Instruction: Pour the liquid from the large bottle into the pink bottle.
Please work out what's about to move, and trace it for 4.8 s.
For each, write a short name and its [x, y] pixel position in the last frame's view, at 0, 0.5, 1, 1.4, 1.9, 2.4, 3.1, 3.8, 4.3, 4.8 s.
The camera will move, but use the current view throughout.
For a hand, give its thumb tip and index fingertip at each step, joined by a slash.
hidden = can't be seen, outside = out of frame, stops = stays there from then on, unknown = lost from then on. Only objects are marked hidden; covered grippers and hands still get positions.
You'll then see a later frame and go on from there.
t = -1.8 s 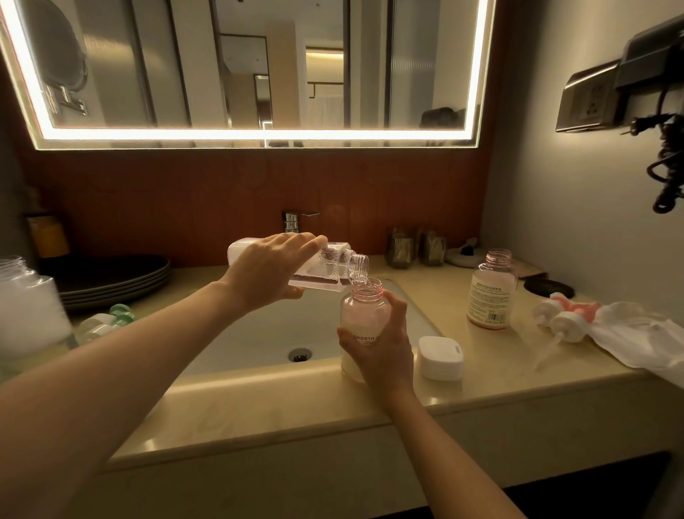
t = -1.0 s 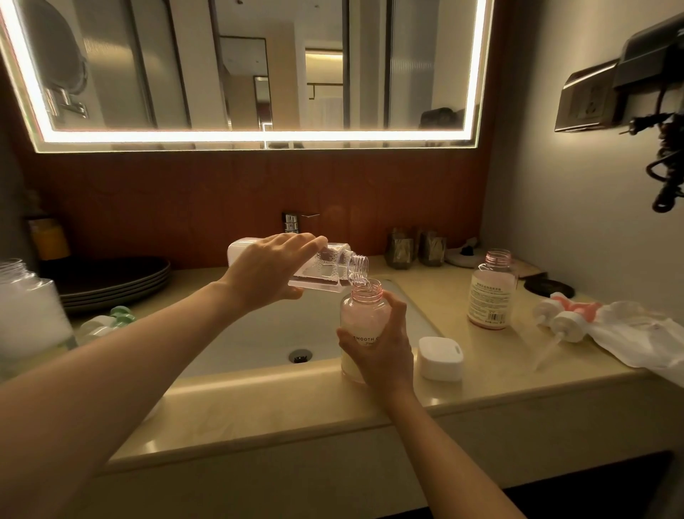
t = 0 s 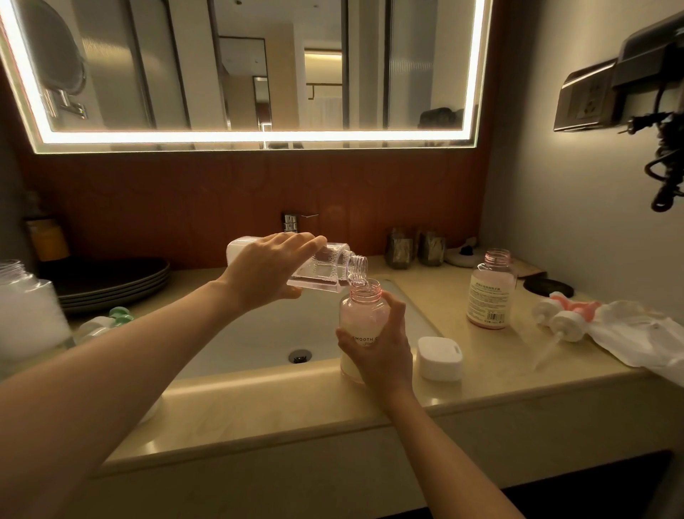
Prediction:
large clear bottle: [295, 263] [294, 264] [328, 285] [393, 274] [406, 278] [410, 282] [392, 289] [303, 289] [280, 289] [283, 278]
pink bottle: [363, 332] [363, 333] [406, 286] [489, 297] [518, 306] [535, 294] stops
pink bottle: [491, 291] [491, 291] [491, 291] [491, 291] [491, 291] [491, 291] [479, 279] [374, 318] [352, 330] [352, 331]
left hand: [293, 305]/[312, 245] [294, 302]/[313, 244] [344, 303]/[332, 253] [411, 281]/[394, 241] [423, 282]/[402, 249] [426, 287]/[405, 254] [407, 295]/[392, 263] [320, 307]/[307, 256] [298, 312]/[295, 258] [294, 303]/[302, 251]
right hand: [333, 331]/[379, 290] [332, 330]/[377, 289] [383, 278]/[422, 246] [464, 282]/[510, 257] [490, 297]/[536, 271] [471, 257]/[521, 229] [458, 260]/[495, 250] [345, 300]/[381, 273] [320, 316]/[358, 288] [319, 318]/[362, 290]

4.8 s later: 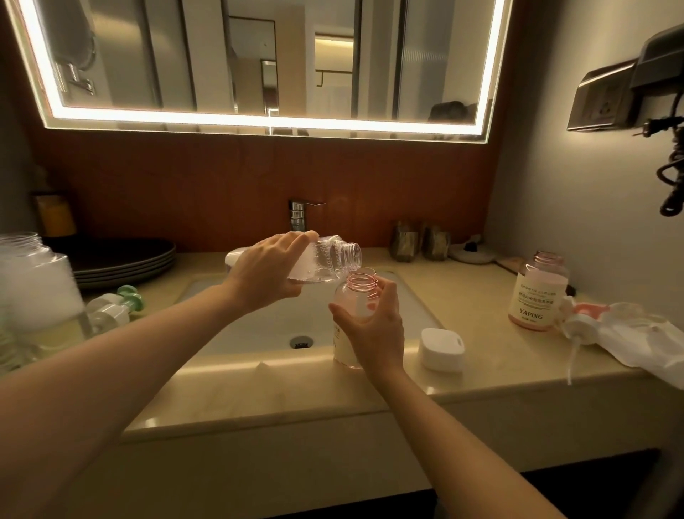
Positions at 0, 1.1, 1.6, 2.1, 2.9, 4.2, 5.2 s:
large clear bottle: [292, 264] [292, 252] stops

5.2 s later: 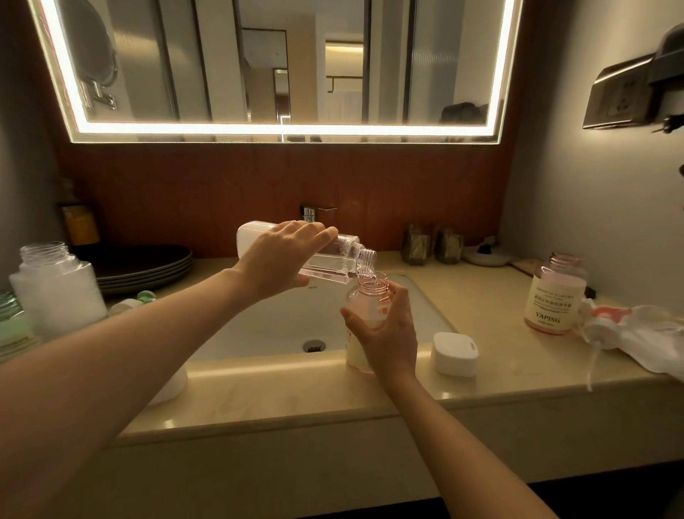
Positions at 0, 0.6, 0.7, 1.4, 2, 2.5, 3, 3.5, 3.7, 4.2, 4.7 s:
large clear bottle: [303, 251] [304, 249] [304, 249] [305, 249] [305, 247] [305, 244] [306, 241] [310, 232] [311, 228] [321, 216] [326, 208]
left hand: [306, 283]/[326, 234] [307, 281]/[328, 232] [307, 281]/[328, 233] [306, 282]/[327, 232] [308, 277]/[329, 231] [305, 278]/[329, 232] [304, 271]/[332, 230] [311, 259]/[336, 224] [309, 254]/[337, 223] [311, 243]/[348, 218] [317, 242]/[356, 217]

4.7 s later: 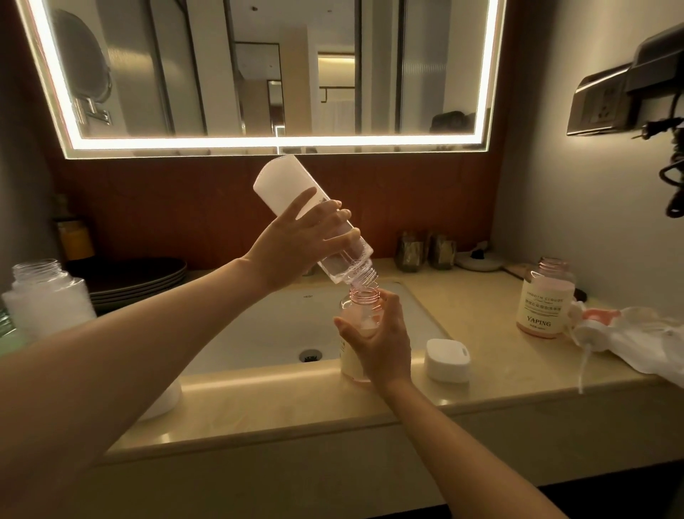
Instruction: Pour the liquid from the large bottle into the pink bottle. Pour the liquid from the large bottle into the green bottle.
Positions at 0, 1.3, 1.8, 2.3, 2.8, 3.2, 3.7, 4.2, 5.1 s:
large clear bottle: [315, 219] [478, 277] [475, 277] [475, 277] hidden hidden hidden hidden hidden
pink bottle: [364, 333] [522, 318] [513, 316] [513, 316] hidden hidden hidden hidden hidden
large clear bottle with white foam: [51, 316] [51, 316] [51, 316] [51, 316] [51, 316] [61, 338] [69, 292] [101, 292] [106, 283]
green bottle: [7, 334] [7, 334] [7, 334] [7, 334] [7, 334] [7, 334] outside [19, 366] [23, 370]
left hand: [308, 253]/[346, 227] [496, 278]/[467, 253] [450, 259]/[418, 234] [204, 296]/[189, 270] outside [5, 362]/outside [35, 344]/outside [54, 345]/outside [59, 345]/outside
right hand: [335, 317]/[374, 290] [502, 296]/[538, 275] [508, 255]/[536, 235] [245, 275]/[259, 256] [32, 339]/[100, 292] [19, 344]/[72, 301] [37, 311]/[68, 263] [82, 320]/[82, 266] [87, 305]/[70, 256]

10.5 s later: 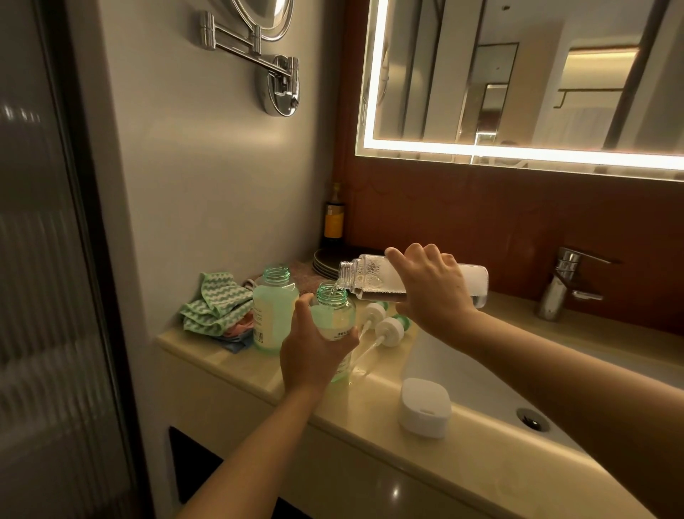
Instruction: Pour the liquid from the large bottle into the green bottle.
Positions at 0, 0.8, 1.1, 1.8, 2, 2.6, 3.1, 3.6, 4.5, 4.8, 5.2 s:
large clear bottle with white foam: [414, 279] [414, 279] [416, 278] [416, 279] [416, 278] [417, 278] [416, 278] [416, 277] [405, 305] [401, 307] [401, 311]
green bottle: [275, 310] [275, 310] [275, 310] [275, 310] [275, 310] [275, 310] [275, 310] [275, 310] [276, 311] [276, 312] [274, 330]
left hand: [359, 327]/[313, 297] [359, 327]/[313, 297] [358, 327]/[313, 296] [358, 327]/[313, 296] [359, 326]/[312, 297] [358, 326]/[313, 298] [358, 326]/[312, 297] [359, 326]/[312, 296] [295, 321]/[243, 286] [296, 325]/[254, 294] [301, 342]/[262, 313]
right hand: [396, 292]/[387, 246] [396, 293]/[388, 245] [398, 291]/[389, 245] [398, 293]/[389, 246] [398, 292]/[390, 246] [398, 292]/[390, 245] [399, 290]/[390, 245] [398, 289]/[388, 245] [383, 314]/[401, 274] [378, 318]/[397, 277] [377, 323]/[398, 279]

